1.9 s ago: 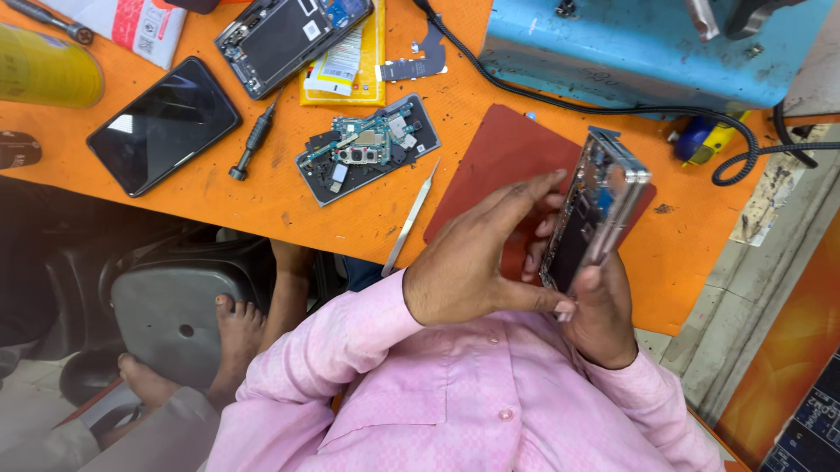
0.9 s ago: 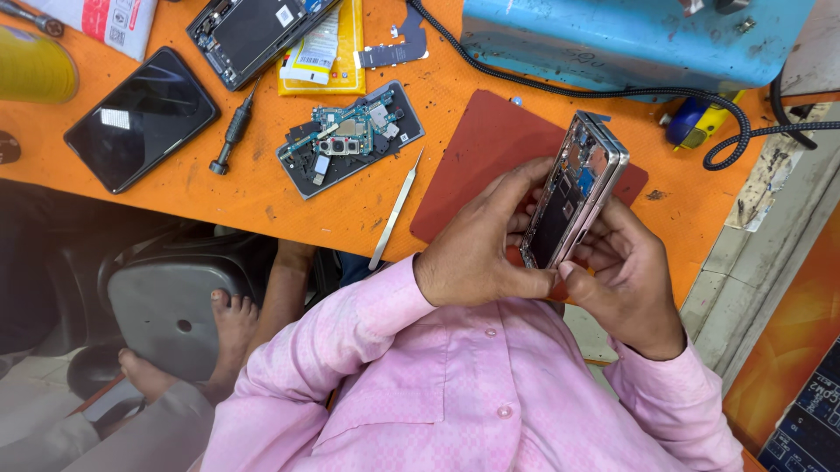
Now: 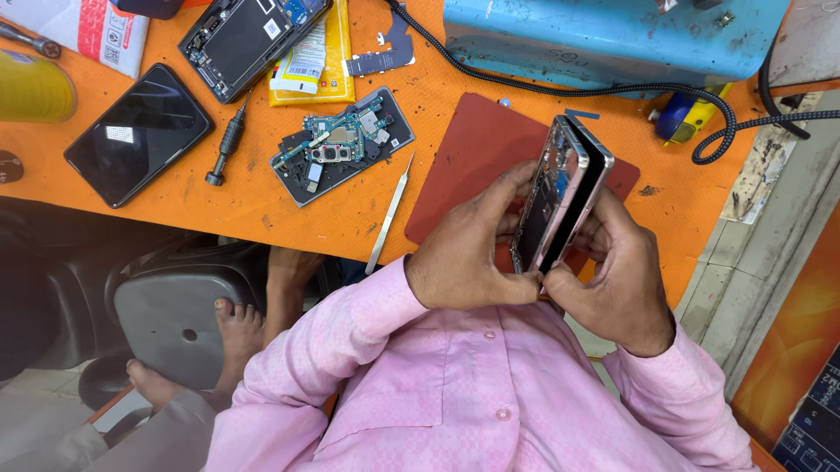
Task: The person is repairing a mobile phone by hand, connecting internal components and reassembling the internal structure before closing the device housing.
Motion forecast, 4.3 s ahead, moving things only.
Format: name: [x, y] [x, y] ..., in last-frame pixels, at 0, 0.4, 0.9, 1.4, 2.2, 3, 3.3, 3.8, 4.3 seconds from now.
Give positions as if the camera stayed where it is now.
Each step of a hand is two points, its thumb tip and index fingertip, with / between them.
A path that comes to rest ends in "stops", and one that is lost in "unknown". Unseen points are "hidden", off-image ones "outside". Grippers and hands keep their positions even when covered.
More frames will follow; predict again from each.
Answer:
foldable phone with exposed internals: [562, 199] [567, 198] [545, 197] [560, 207] [564, 216] [567, 201] [572, 215] [571, 221] [552, 226]
black L-shaped flex cable: [399, 43] [399, 43] [399, 43] [399, 43] [399, 43] [399, 43] [399, 43] [399, 43] [406, 64]
left hand: [541, 283]/[537, 156] [525, 274]/[532, 156] [474, 241]/[513, 211] [491, 223]/[521, 219] [479, 231]/[517, 222] [546, 290]/[557, 237] [474, 254]/[451, 185] [364, 86]/[358, 61] [368, 92]/[359, 66]
right hand: [550, 260]/[561, 175] [563, 247]/[553, 201] [578, 250]/[558, 212] [605, 266]/[579, 218] [613, 280]/[583, 225] [609, 233]/[583, 201] [615, 241]/[593, 187] [618, 235]/[587, 196] [589, 236]/[567, 204]

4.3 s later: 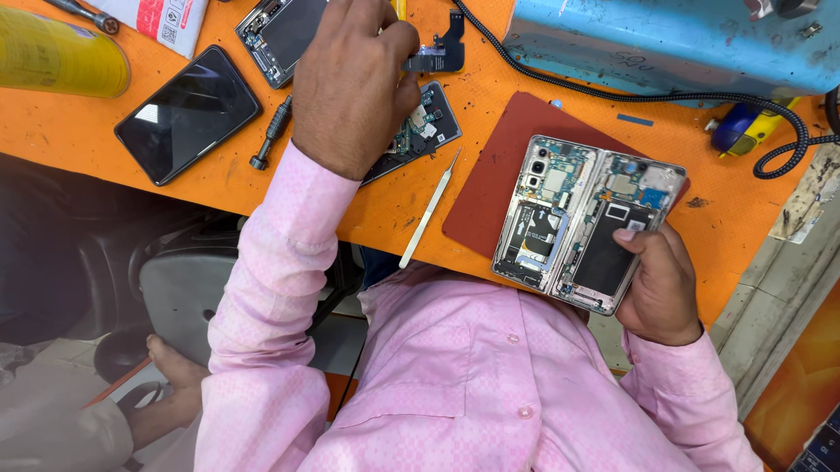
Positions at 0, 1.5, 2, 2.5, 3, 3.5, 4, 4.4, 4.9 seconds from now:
foldable phone with exposed internals: [587, 223] [575, 218] [579, 225] [639, 245] [613, 218] [575, 209] [574, 215] [559, 220] [560, 235]
black L-shaped flex cable: [451, 47] [581, 197] [501, 172] [507, 171] [500, 156] stops
left hand: [410, 75]/[404, 48] [543, 193]/[561, 175] [470, 160]/[485, 148] [483, 166]/[501, 134] [543, 246]/[557, 198] [525, 253]/[533, 194] [529, 259]/[540, 209] [531, 261]/[542, 211] [528, 271]/[542, 220]
right hand: [626, 234]/[604, 201] [634, 250]/[650, 189] [609, 242]/[649, 207] [671, 267]/[711, 228] [644, 251]/[678, 214] [612, 255]/[655, 241] [566, 270]/[569, 252] [555, 277]/[553, 257] [555, 291]/[556, 267]

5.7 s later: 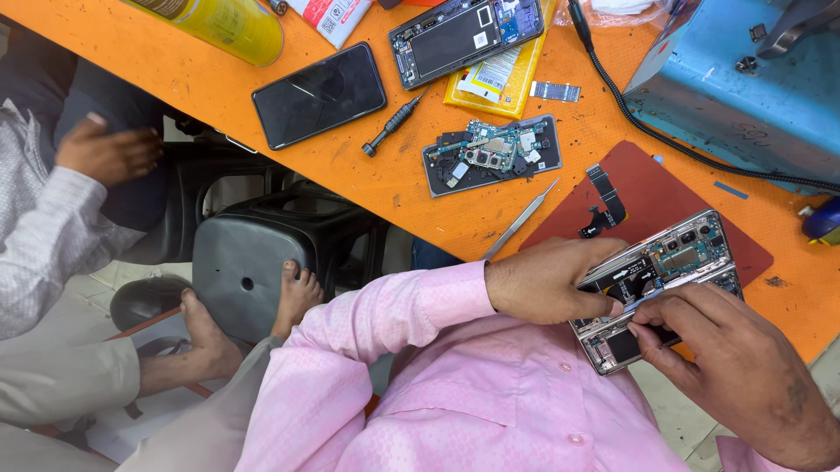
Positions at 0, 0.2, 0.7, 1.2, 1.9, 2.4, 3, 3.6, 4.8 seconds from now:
foldable phone with exposed internals: [652, 288] [653, 288] [663, 278] [691, 270] [718, 260] [729, 264] [726, 268] [732, 270] [736, 262]
left hand: [616, 314]/[631, 273] [616, 313]/[632, 272] [617, 303]/[646, 261] [624, 299]/[652, 247] [638, 302]/[653, 240] [645, 309]/[657, 247] [643, 308]/[661, 251] [650, 312]/[666, 249] [655, 311]/[669, 251]
right hand: [639, 341]/[648, 320] [640, 343]/[649, 320] [654, 337]/[648, 313] [675, 339]/[654, 321] [699, 273]/[736, 264] [751, 287]/[778, 286] [783, 294]/[813, 291] [772, 271]/[798, 270] [721, 266]/[755, 260]

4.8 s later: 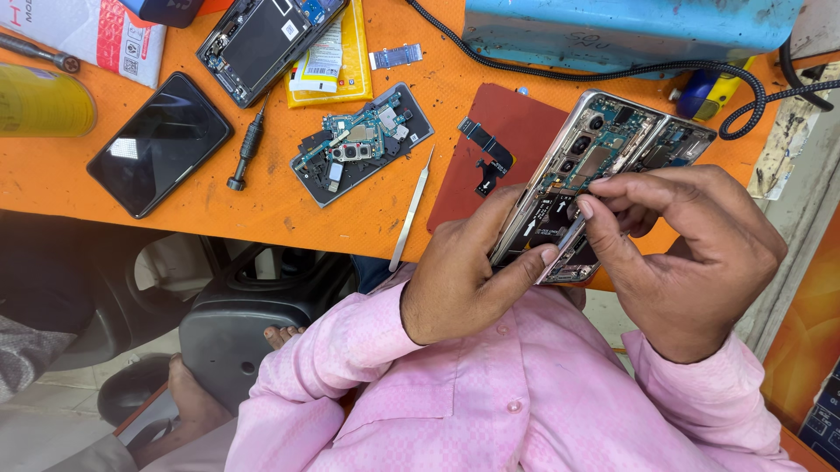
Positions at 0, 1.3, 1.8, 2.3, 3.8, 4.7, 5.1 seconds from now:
foldable phone with exposed internals: [600, 184] [602, 179] [605, 180] [603, 180] [592, 189] [574, 236] [606, 216]
left hand: [548, 255]/[543, 192] [548, 251]/[543, 190] [552, 254]/[549, 192] [549, 254]/[549, 194] [542, 251]/[539, 191] [520, 276]/[545, 223] [545, 274]/[547, 189]
right hand: [587, 193]/[610, 178] [576, 214]/[599, 200] [582, 213]/[604, 207] [581, 215]/[597, 200] [614, 247]/[643, 211] [623, 244]/[627, 223] [643, 252]/[664, 238]

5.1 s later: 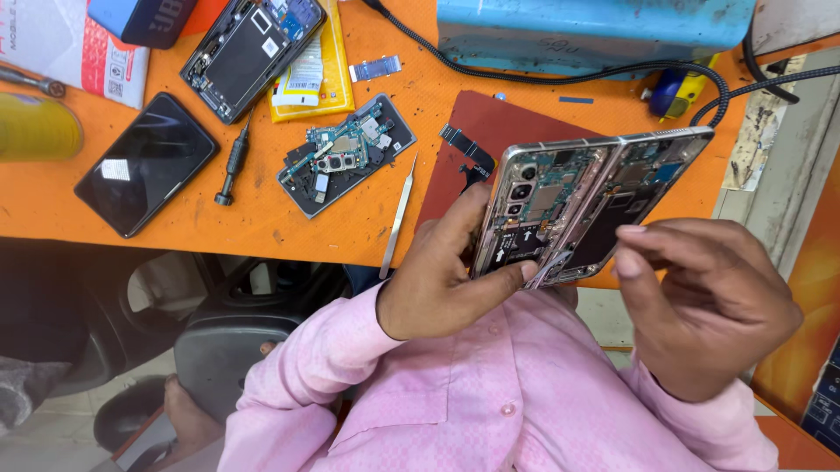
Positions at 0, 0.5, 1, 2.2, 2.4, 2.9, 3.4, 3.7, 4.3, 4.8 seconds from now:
foldable phone with exposed internals: [585, 210] [559, 218] [545, 234] [545, 218] [543, 204] [549, 189] [547, 190] [541, 188] [538, 185] [533, 200]
left hand: [528, 270]/[527, 184] [500, 273]/[514, 205] [496, 281]/[515, 220] [488, 263]/[512, 201] [487, 245]/[518, 188] [490, 240]/[519, 183] [488, 239]/[516, 190] [487, 241]/[512, 191] [481, 238]/[512, 189] [482, 239]/[513, 180]
right hand: [624, 244]/[643, 230] [599, 235]/[611, 219] [583, 261]/[587, 237] [581, 228]/[589, 219] [561, 217]/[561, 209] [558, 223]/[549, 214] [560, 222]/[545, 214] [558, 207]/[547, 207] [552, 205]/[536, 192] [571, 221]/[538, 208]

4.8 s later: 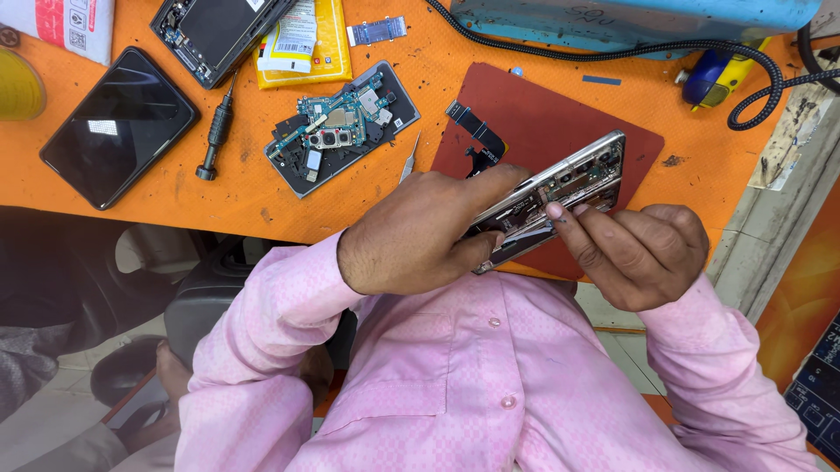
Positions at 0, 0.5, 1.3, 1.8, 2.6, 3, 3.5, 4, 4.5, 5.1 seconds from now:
foldable phone with exposed internals: [551, 201] [562, 186] [574, 184] [573, 195] [568, 203] [571, 196] [586, 177] [584, 178] [583, 175] [562, 195]
left hand: [495, 242]/[532, 180] [512, 241]/[518, 156] [522, 243]/[534, 171] [517, 257]/[541, 185] [514, 257]/[542, 193] [516, 251]/[525, 175] [529, 241]/[534, 179] [529, 242]/[532, 181] [527, 242]/[538, 179] [526, 255]/[519, 181]
right hand: [589, 222]/[555, 208] [574, 224]/[571, 198] [592, 230]/[597, 211] [571, 215]/[588, 197] [584, 232]/[572, 214] [658, 219]/[698, 210] [555, 204]/[578, 193] [556, 208]/[577, 194] [561, 207]/[582, 191] [648, 210]/[676, 209]

